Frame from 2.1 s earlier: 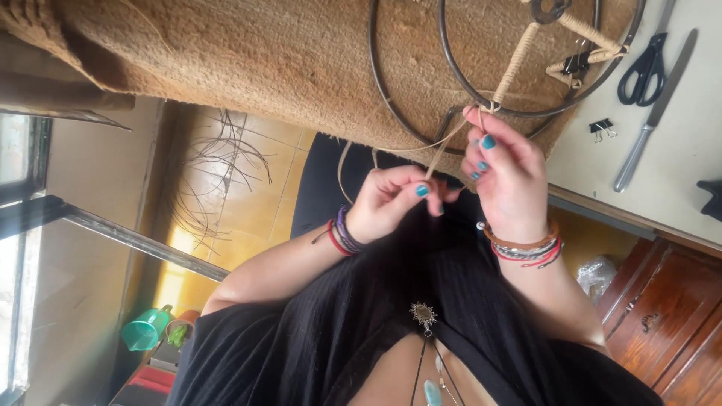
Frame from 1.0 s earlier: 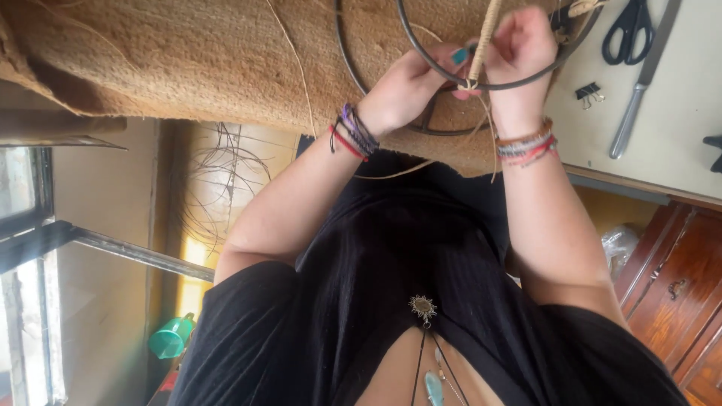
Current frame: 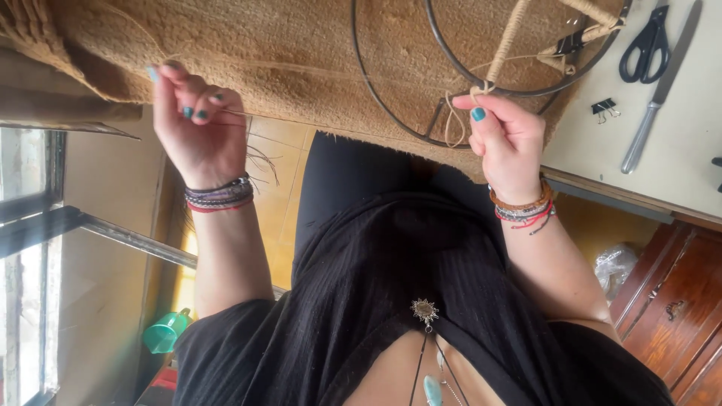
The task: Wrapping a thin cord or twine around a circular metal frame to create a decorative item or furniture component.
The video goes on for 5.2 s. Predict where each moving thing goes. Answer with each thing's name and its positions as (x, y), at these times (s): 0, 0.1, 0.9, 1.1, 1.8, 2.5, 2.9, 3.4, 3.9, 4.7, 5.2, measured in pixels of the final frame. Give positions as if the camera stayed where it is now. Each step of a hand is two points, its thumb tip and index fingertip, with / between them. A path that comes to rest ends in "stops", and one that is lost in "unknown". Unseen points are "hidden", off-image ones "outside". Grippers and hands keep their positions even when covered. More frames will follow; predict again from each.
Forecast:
round metal lampshade frame: (496, 54) (496, 52) (504, 46) (502, 46) (502, 43) (495, 50) (505, 50) (520, 51) (508, 54) (503, 56) (508, 49)
thin beige cord: (372, 79) (368, 81) (357, 142) (345, 131) (434, 180) (431, 203) (459, 144) (456, 121) (444, 169) (448, 143) (428, 124)
left hand: (157, 72)/(167, 70) (140, 78)/(146, 69) (436, 108)/(444, 103) (429, 148)/(433, 136) (432, 42)/(432, 49) (478, 109)/(508, 100) (441, 151)/(446, 142) (184, 109)/(190, 141) (468, 119)/(500, 80) (455, 196)/(440, 199) (215, 69)/(211, 106)
right hand: (479, 110)/(464, 101) (478, 110)/(469, 100) (489, 117)/(476, 110) (486, 116)/(475, 109) (501, 107)/(483, 99) (504, 69)/(507, 91) (488, 128)/(481, 125) (517, 104)/(499, 100) (503, 107)/(486, 108) (489, 128)/(471, 105) (502, 102)/(485, 98)

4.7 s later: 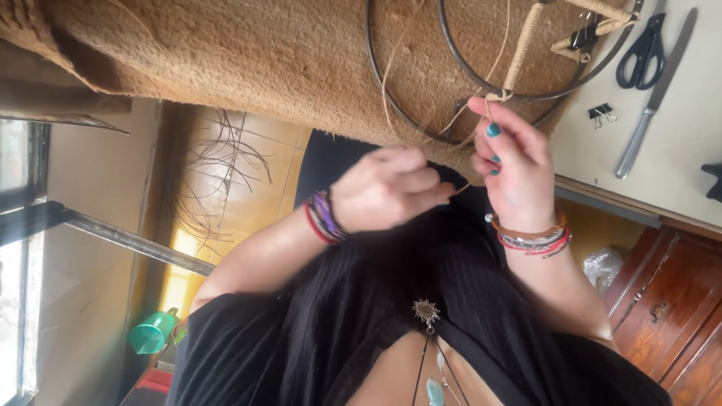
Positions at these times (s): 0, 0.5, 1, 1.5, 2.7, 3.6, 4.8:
round metal lampshade frame: (502, 54) (506, 47) (490, 47) (491, 53) (490, 56) (485, 53) (471, 59)
thin beige cord: (446, 141) (425, 121) (426, 142) (433, 160) (409, 166) (426, 195) (462, 194)
left hand: (453, 194)/(437, 197) (207, 58)/(202, 97) (438, 76)/(433, 77) (376, 105)/(385, 56) (365, 175)/(344, 178) (415, 83)/(424, 79) (455, 102)/(460, 90)
right hand: (486, 127)/(469, 103) (499, 101)/(483, 97) (478, 108)/(457, 108) (477, 108)/(456, 108) (478, 107)/(463, 102) (501, 103)/(497, 102) (507, 93)/(518, 97)

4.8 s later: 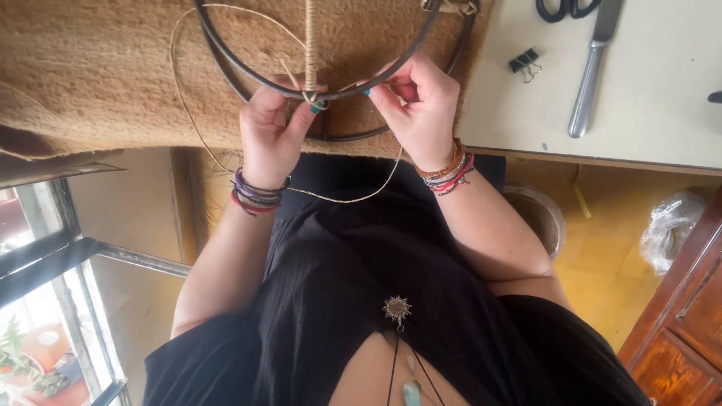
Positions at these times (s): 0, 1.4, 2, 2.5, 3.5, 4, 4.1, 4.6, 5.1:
round metal lampshade frame: (322, 47) (286, 58) (286, 61) (316, 46) (304, 60) (296, 57) (294, 57) (304, 58) (338, 44)
thin beige cord: (344, 201) (330, 208) (289, 178) (319, 205) (236, 114) (346, 212) (335, 219) (294, 197) (371, 224)
left hand: (316, 101)/(317, 87) (303, 97)/(320, 93) (273, 221)/(273, 221) (217, 125)/(233, 96) (102, 171)/(115, 188) (317, 109)/(330, 93) (317, 103)/(326, 83) (238, 224)/(244, 217) (291, 121)/(294, 92)
right hand: (366, 78)/(378, 80) (317, 46)/(350, 57) (321, 117)/(314, 106) (351, 87)/(349, 86) (330, 106)/(326, 104) (361, 47)/(353, 52) (342, 42)/(355, 53) (339, 118)/(321, 103) (376, 60)/(371, 63)

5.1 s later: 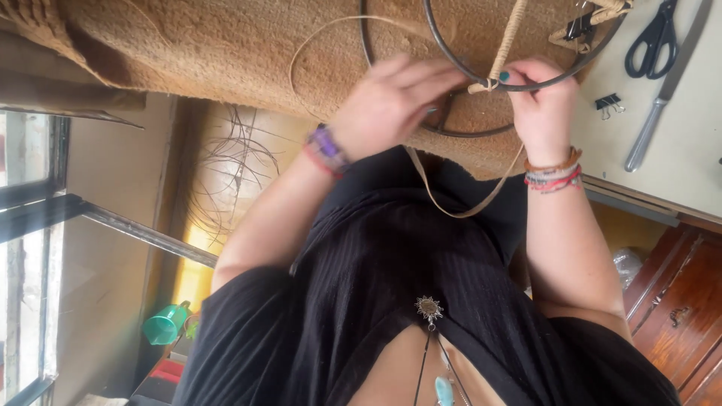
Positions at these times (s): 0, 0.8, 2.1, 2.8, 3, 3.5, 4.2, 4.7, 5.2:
thin beige cord: (457, 214) (404, 167) (474, 105) (440, 132) (433, 129) (405, 188) (462, 194) (442, 184) (395, 160)
left hand: (433, 103)/(464, 75) (354, 175)/(338, 176) (279, 92)/(272, 113) (444, 109)/(430, 113) (447, 195)/(428, 192) (286, 112)/(274, 101) (464, 101)/(481, 89) (438, 112)/(440, 104) (318, 127)/(309, 140)
right hand: (509, 71)/(501, 73) (475, 103)/(461, 94) (484, 124)/(474, 109) (486, 79)/(496, 61) (474, 143)/(458, 111) (492, 109)/(499, 115) (508, 88)/(502, 94) (488, 124)/(493, 99) (469, 131)/(474, 127)

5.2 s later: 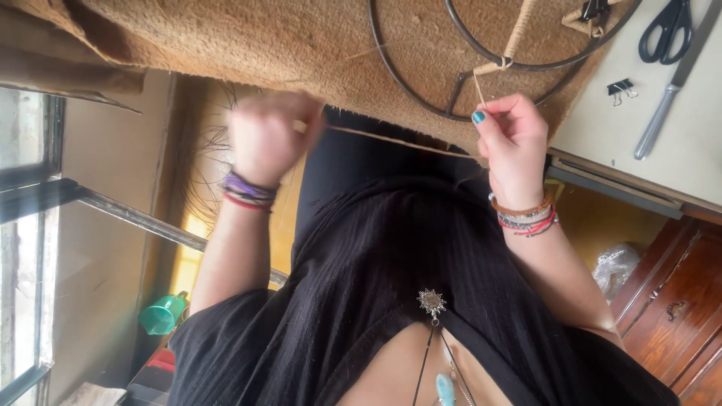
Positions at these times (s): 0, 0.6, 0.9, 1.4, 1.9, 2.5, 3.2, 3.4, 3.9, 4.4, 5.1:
round metal lampshade frame: (502, 36) (495, 43) (489, 51) (489, 53) (495, 44) (501, 44) (501, 44) (501, 41) (502, 38) (502, 39) (506, 33)
thin beige cord: (400, 142) (442, 219) (446, 206) (448, 223) (432, 150) (433, 158) (450, 141) (470, 136) (442, 169) (444, 178) (438, 109)
left hand: (322, 107)/(312, 120) (469, 78)/(477, 70) (464, 80)/(472, 75) (483, 78)/(491, 64) (474, 67)/(494, 64) (402, 153)/(387, 162) (475, 85)/(501, 62) (465, 76)/(470, 73) (398, 173)/(376, 180) (448, 87)/(486, 66) (454, 187)/(432, 187)
right hand: (478, 114)/(482, 110) (472, 110)/(468, 120) (502, 105)/(496, 116) (484, 114)/(482, 124) (469, 25)/(492, 55) (469, 120)/(469, 100) (500, 51)/(504, 61) (488, 41)/(486, 48) (472, 122)/(473, 105) (516, 75)/(508, 81) (483, 138)/(466, 105)

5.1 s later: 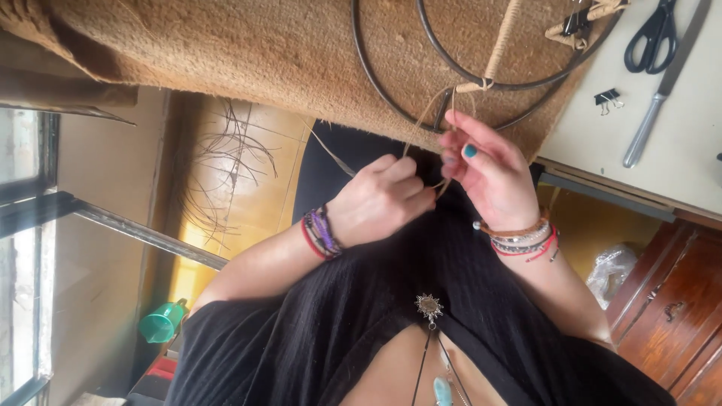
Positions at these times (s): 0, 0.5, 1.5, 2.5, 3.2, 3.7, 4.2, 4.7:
round metal lampshade frame: (487, 47) (487, 47) (487, 47) (501, 36) (501, 51) (490, 61) (490, 79) (507, 70)
thin beige cord: (423, 122) (431, 223) (413, 184) (456, 197) (440, 290) (434, 293) (452, 296) (476, 307)
left hand: (440, 200)/(418, 199) (426, 117)/(453, 74) (360, 192)/(345, 192) (458, 147)/(494, 42) (425, 181)/(451, 89) (398, 152)/(418, 115) (419, 151)/(410, 162) (453, 137)/(425, 154)
right hand: (467, 150)/(451, 116) (483, 104)/(488, 121) (453, 133)/(447, 107) (539, 106)/(536, 118) (469, 159)/(478, 157) (448, 186)/(455, 177) (465, 164)/(455, 158) (459, 122)/(455, 126)

